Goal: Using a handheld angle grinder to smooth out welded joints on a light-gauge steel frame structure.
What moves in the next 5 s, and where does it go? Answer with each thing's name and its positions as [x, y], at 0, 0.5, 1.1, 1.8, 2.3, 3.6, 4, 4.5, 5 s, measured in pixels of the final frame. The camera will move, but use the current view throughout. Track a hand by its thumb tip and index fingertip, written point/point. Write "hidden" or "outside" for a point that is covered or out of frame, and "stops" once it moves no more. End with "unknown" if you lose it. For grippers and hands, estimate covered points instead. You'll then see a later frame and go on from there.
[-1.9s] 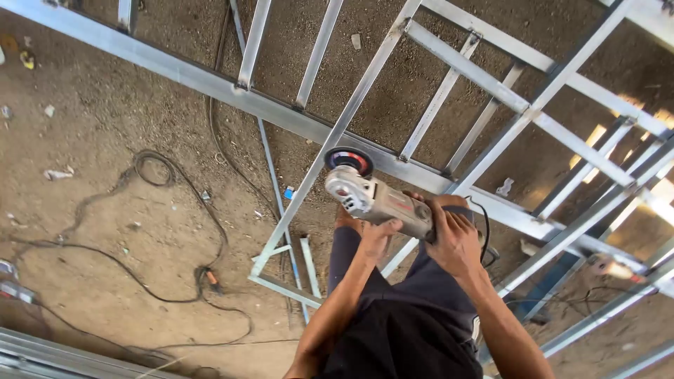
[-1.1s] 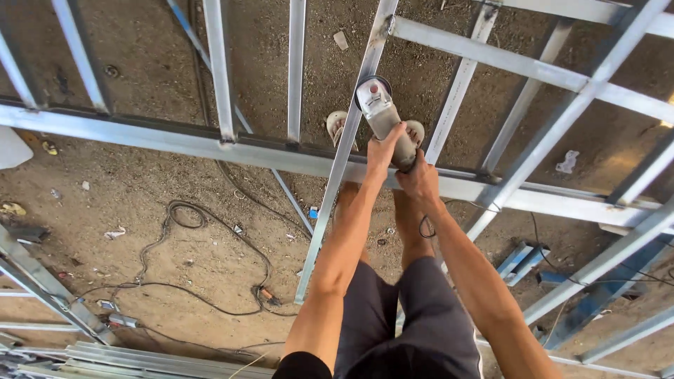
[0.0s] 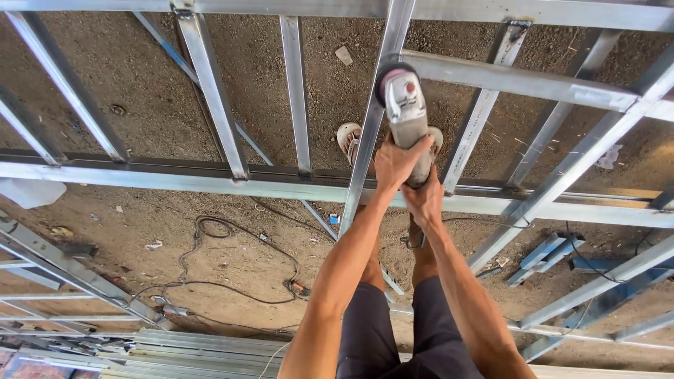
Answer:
grey angle grinder: [406, 118] [407, 116] [409, 127] [401, 130] [449, 85] [470, 67] [464, 62] [476, 62] [470, 69]
black power cord: [463, 219] [466, 220] [473, 225] [466, 217] hidden [512, 196] [508, 195] [515, 189] [514, 191]
left hand: [436, 137]/[406, 131] [436, 135]/[405, 131] [447, 139]/[416, 143] [433, 144]/[398, 143] [482, 99]/[459, 101] [486, 89]/[486, 80] [467, 87]/[476, 72] [486, 87]/[488, 79] [492, 86]/[487, 83]
right hand: [400, 186]/[416, 166] [398, 180]/[415, 165] [419, 193]/[436, 175] [405, 191]/[419, 174] [478, 148]/[499, 124] [532, 116]/[543, 91] [525, 110]/[538, 77] [541, 108]/[555, 79] [533, 113]/[543, 84]

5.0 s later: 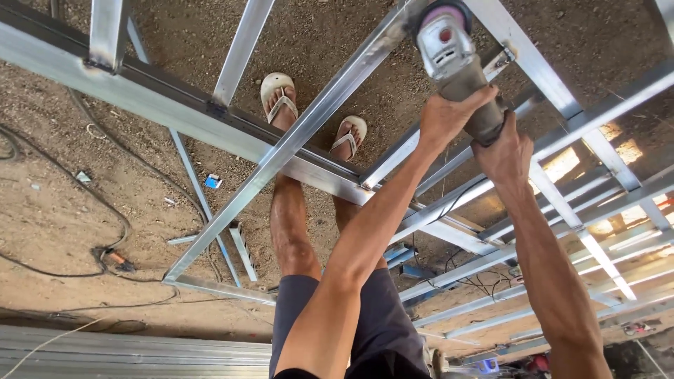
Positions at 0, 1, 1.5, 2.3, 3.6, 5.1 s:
grey angle grinder: [458, 72] [454, 70] [464, 62] [444, 69] [442, 77] [433, 56]
black power cord: [448, 202] [454, 200] [452, 203] [446, 206] [430, 223] [403, 209]
left hand: [499, 93]/[468, 93] [496, 94]/[462, 88] [494, 83]/[468, 86] [485, 97]/[447, 97] [482, 103]/[438, 108] [478, 85]/[424, 88]
right hand: [479, 138]/[496, 117] [477, 139]/[495, 114] [471, 136]/[494, 111] [458, 144]/[477, 119] [437, 156]/[457, 134] [402, 142]/[423, 124]

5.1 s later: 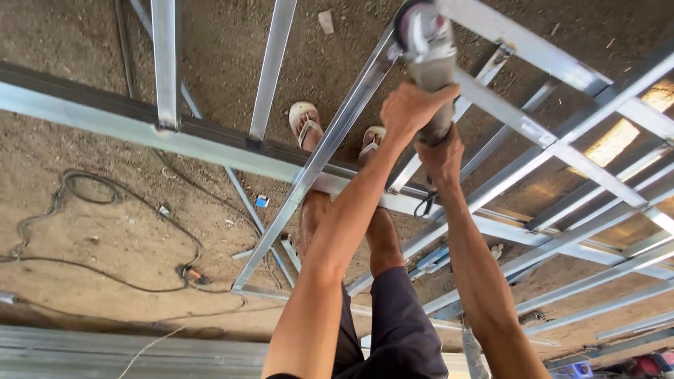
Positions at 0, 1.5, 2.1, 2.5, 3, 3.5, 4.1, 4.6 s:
grey angle grinder: [431, 66] [382, 212] outside outside outside outside outside outside
black power cord: [423, 207] [450, 283] [327, 373] [339, 346] [366, 358] [353, 365] [375, 374] outside
left hand: [467, 90]/[425, 97] [433, 245]/[368, 220] outside/[319, 350] outside outside outside outside outside/[583, 377]
right hand: [417, 145]/[436, 126] [370, 260]/[389, 242] outside/[358, 367] outside outside outside/[382, 378] outside outside

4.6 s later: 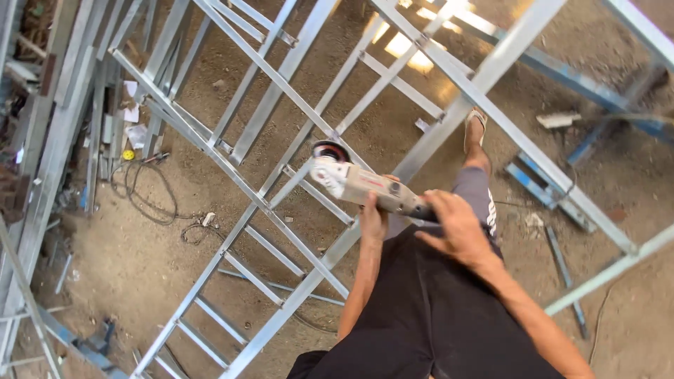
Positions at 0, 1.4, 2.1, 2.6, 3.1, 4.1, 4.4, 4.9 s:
grey angle grinder: [366, 188] [462, 64] [436, 69] [452, 48] [451, 56] [453, 48] [450, 50] [455, 48]
black power cord: [511, 204] hidden [503, 67] [490, 70] [494, 72] [495, 64] stops
left hand: [373, 178]/[372, 174] [477, 31]/[463, 71] [443, 42]/[436, 72] [456, 14]/[453, 47] [458, 24]/[453, 57] [455, 13]/[453, 50] [455, 15]/[455, 53] [459, 17]/[457, 51]
right hand: [419, 237]/[425, 194] [486, 91]/[498, 81] [454, 99]/[465, 92] [483, 75]/[490, 65] [481, 81]/[487, 72] [486, 71]/[493, 61] stops

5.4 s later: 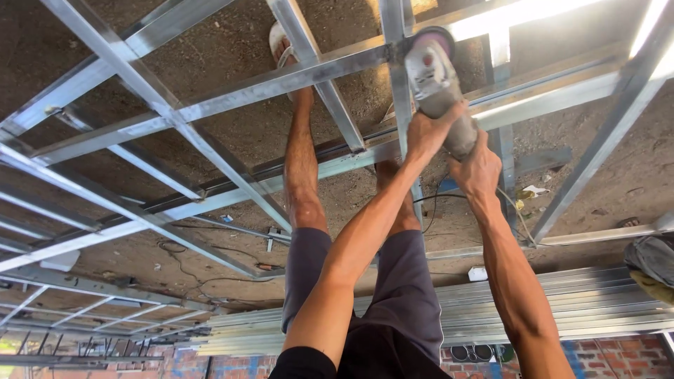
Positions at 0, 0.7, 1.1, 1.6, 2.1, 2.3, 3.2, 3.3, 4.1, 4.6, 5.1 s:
left hand: [476, 106]/[445, 113] [482, 111]/[447, 112] [471, 113]/[437, 119] [470, 113]/[435, 119] [467, 109]/[431, 118] [466, 105]/[433, 116] [462, 106]/[432, 117] [463, 104]/[434, 114] [464, 111]/[434, 119] [471, 110]/[440, 117] [460, 120]/[435, 121]
right hand: [447, 157]/[471, 137] [450, 155]/[472, 135] [447, 163]/[467, 143] [451, 168]/[471, 146] [450, 162]/[472, 143] [448, 162]/[471, 143] [447, 164]/[476, 145] [450, 163]/[477, 144] [452, 169]/[476, 152] [456, 161]/[479, 145] [444, 159]/[471, 145]

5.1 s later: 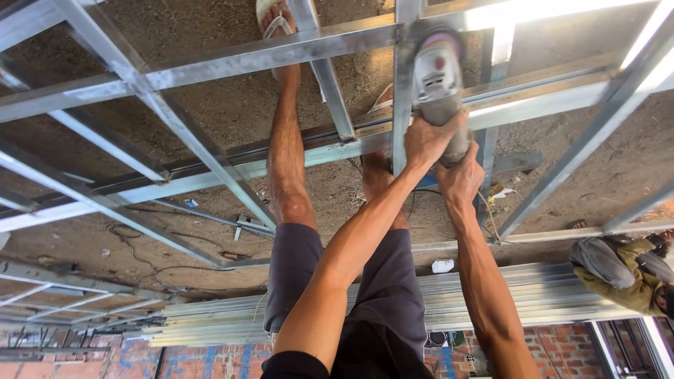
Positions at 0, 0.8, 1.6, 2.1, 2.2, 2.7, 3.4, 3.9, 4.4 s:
grey angle grinder: [440, 93] [449, 93] [452, 92] [426, 89] [429, 91] [411, 100] [419, 97] [407, 100] [415, 100]
black power cord: [427, 191] [430, 194] [431, 192] [417, 200] [419, 200] [416, 203] stops
left hand: [467, 117]/[436, 116] [475, 114]/[443, 113] [482, 112]/[445, 109] [460, 107]/[424, 107] [462, 109]/[425, 110] [442, 111]/[408, 118] [450, 109]/[410, 112] [439, 105]/[405, 116] [449, 109]/[410, 117]
right hand: [438, 155]/[466, 143] [441, 157]/[469, 148] [444, 158]/[472, 147] [420, 157]/[443, 148] [423, 159]/[448, 148] [414, 165]/[436, 151] [415, 167]/[437, 159] [410, 168]/[429, 160] [409, 171]/[432, 164]

